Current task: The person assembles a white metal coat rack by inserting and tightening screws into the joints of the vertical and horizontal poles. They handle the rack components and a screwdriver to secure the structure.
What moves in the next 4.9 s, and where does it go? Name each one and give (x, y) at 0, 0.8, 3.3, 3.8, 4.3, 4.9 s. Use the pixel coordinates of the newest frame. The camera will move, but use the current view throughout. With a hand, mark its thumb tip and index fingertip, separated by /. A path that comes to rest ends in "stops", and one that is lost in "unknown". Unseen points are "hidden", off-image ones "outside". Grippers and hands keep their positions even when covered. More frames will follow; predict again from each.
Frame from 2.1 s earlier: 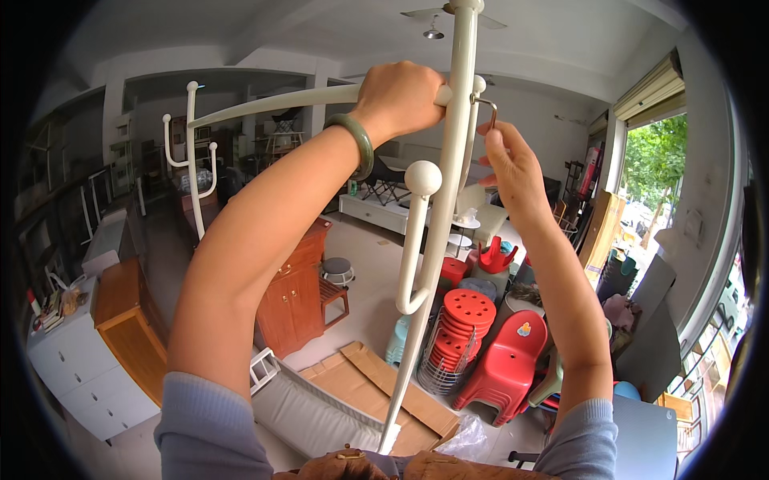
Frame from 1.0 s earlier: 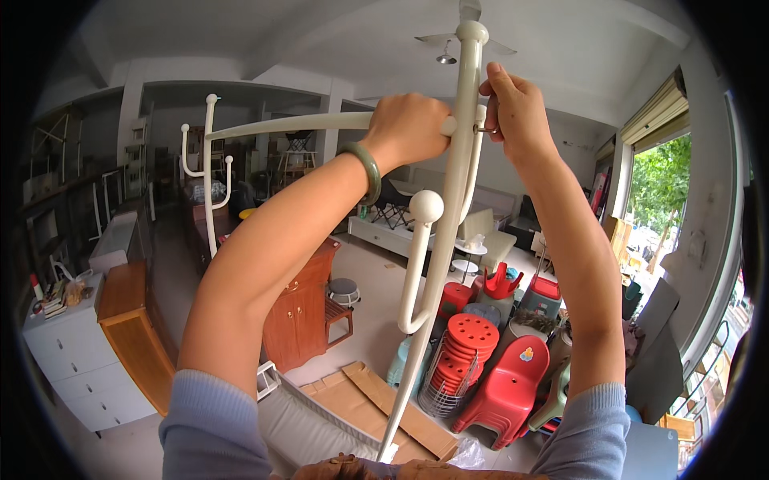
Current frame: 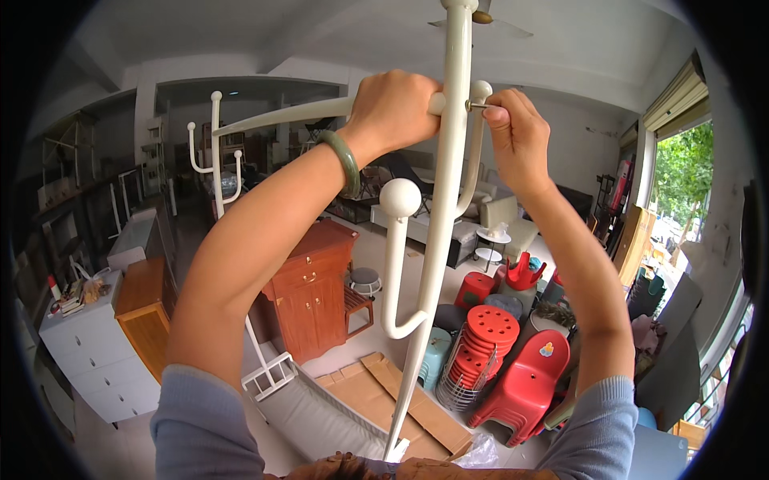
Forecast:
white metal coat rack: (433, 278) (475, 328) (360, 404) (264, 414) (283, 370) (287, 390)
metal hex key: (483, 107) hidden (356, 420) (279, 429) (274, 390) hidden
left hand: (450, 115)/(435, 109) (482, 120)/(478, 112) unknown
right hand: (484, 104)/(492, 110) (534, 105)/(526, 141) (346, 417)/(353, 406) (272, 423)/(281, 413) (270, 388)/(278, 379) outside

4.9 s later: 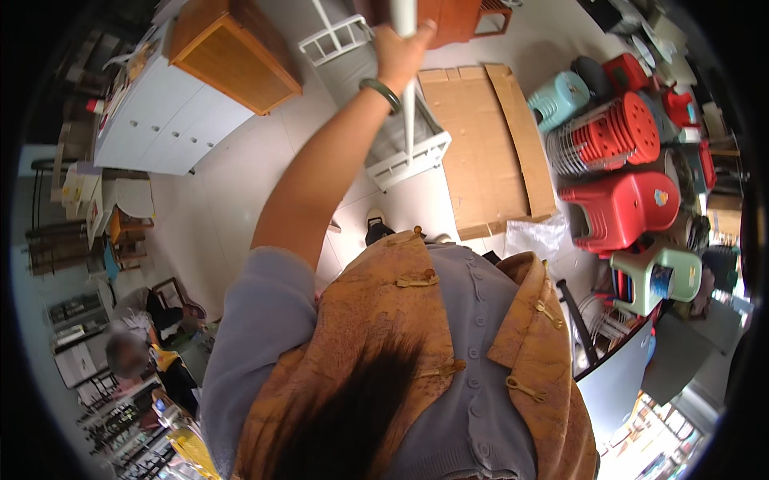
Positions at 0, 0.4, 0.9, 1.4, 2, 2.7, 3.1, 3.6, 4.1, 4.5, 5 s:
white metal coat rack: (399, 84) (366, 95) (346, 127) (365, 125) (365, 125) (371, 110) (353, 93) (355, 93) (361, 98) (365, 94) (371, 82)
left hand: (432, 25)/(424, 38) (378, 16)/(372, 24) (339, 77)/(334, 89) (418, 171)/(416, 177) (424, 143)/(411, 147) (426, 161)/(427, 168) (430, 156)/(427, 164) (427, 157)/(426, 159) (413, 136)/(412, 142) (391, 86)/(383, 79) (351, 57)/(344, 51)
right hand: (515, 267)/(518, 268) (507, 298)/(509, 300) (498, 264)/(502, 266) (509, 153)/(511, 158) (412, 116)/(422, 121) (388, 89)/(399, 90) (369, 45)/(376, 47) (362, 33)/(372, 34) (381, 57)/(387, 54) stops

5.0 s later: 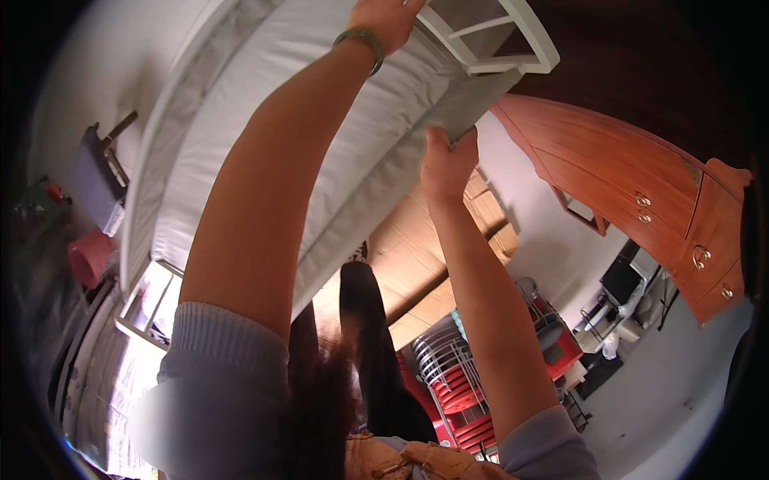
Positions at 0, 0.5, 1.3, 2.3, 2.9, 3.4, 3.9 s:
white metal coat rack: (330, 156) (287, 166) (257, 165) (157, 476) (195, 410) (242, 298) (242, 298)
left hand: (411, 24)/outside (295, 153)/(285, 118) (307, 361)/(293, 345) outside outside outside outside
right hand: (436, 130)/(447, 123) (442, 128)/(453, 119) (390, 272)/(410, 258) unknown

